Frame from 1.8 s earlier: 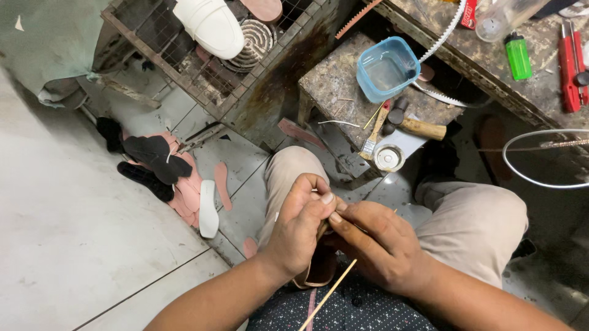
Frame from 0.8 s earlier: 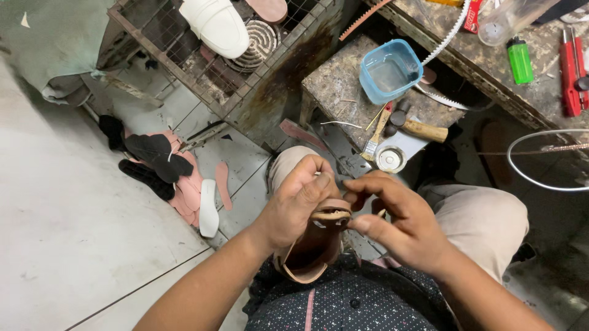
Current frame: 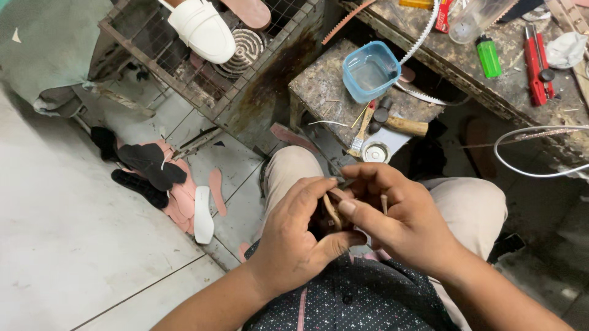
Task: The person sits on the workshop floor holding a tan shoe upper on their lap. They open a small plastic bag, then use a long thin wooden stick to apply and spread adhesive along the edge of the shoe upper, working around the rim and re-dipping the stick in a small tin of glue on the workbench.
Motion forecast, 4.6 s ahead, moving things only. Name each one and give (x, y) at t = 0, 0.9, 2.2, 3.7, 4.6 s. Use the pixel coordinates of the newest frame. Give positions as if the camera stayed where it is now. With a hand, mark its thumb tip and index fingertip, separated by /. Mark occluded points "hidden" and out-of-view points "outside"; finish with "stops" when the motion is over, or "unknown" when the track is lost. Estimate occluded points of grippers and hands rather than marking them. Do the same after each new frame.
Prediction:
tan loafer shoe: (329, 216) (293, 196) (300, 216) (314, 218) (317, 210)
long thin wooden stick: (385, 204) (374, 223) (368, 202) (349, 270) (345, 278)
left hand: (359, 240)/(333, 179) (325, 230)/(308, 201) (317, 239)/(303, 246) (339, 245)/(332, 250) (339, 234)/(336, 238)
right hand: (350, 205)/(345, 176) (341, 231)/(343, 200) (329, 209)/(319, 211) (347, 256)/(348, 215) (352, 254)/(355, 213)

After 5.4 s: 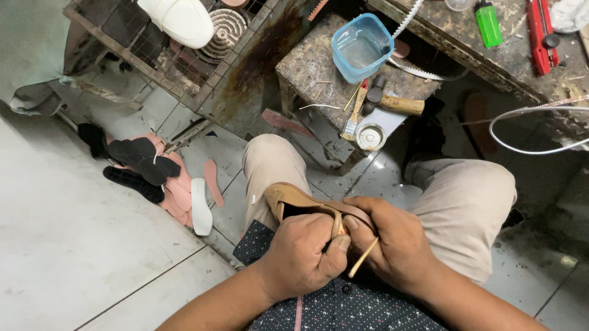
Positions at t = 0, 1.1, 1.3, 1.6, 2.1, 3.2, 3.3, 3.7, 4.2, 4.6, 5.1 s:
tan loafer shoe: (315, 207) (306, 214) (304, 201) (313, 192) (314, 189) (319, 188) (319, 187) (319, 185) (306, 200) (315, 195) (313, 204)
long thin wooden stick: (364, 257) (363, 232) (345, 222) (331, 225) (324, 264) (329, 250) (324, 255) (329, 239) (341, 272) (341, 256) (340, 258)
left hand: (348, 240)/(335, 238) (311, 237)/(311, 230) (315, 226)/(315, 222) (326, 210)/(328, 214) (323, 206)/(327, 204) (337, 210)/(336, 205) (340, 211)/(337, 208) (342, 209)/(339, 207) (333, 228)/(327, 234) (331, 218)/(322, 221) (314, 230)/(303, 240)
right hand: (350, 222)/(351, 200) (337, 222)/(326, 207) (340, 229)/(334, 194) (347, 227)/(341, 202) (344, 221)/(333, 188) (354, 219)/(340, 191) (350, 222)/(340, 191) (343, 207)/(347, 190) (350, 234)/(337, 216) (351, 215)/(353, 201) (331, 235)/(344, 188)

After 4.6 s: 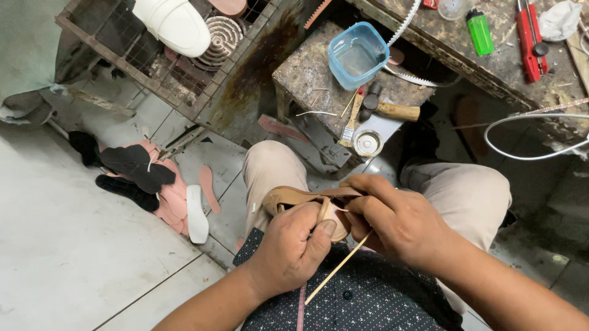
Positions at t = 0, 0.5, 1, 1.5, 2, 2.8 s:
tan loafer shoe: (315, 202) (314, 211) (286, 180) (267, 171) (267, 167) (272, 164)
long thin wooden stick: (342, 263) (342, 265) (355, 260) (303, 220) (330, 195) (359, 173)
left hand: (331, 225)/(323, 228) (315, 238)/(304, 247) (324, 245)/(312, 232) (299, 222)/(282, 206) (294, 222)/(288, 205) (301, 219)/(296, 200)
right hand: (351, 221)/(354, 207) (332, 243)/(345, 195) (332, 234)/(333, 200) (308, 233)/(294, 198) (311, 218)/(299, 208) (327, 192)/(326, 198)

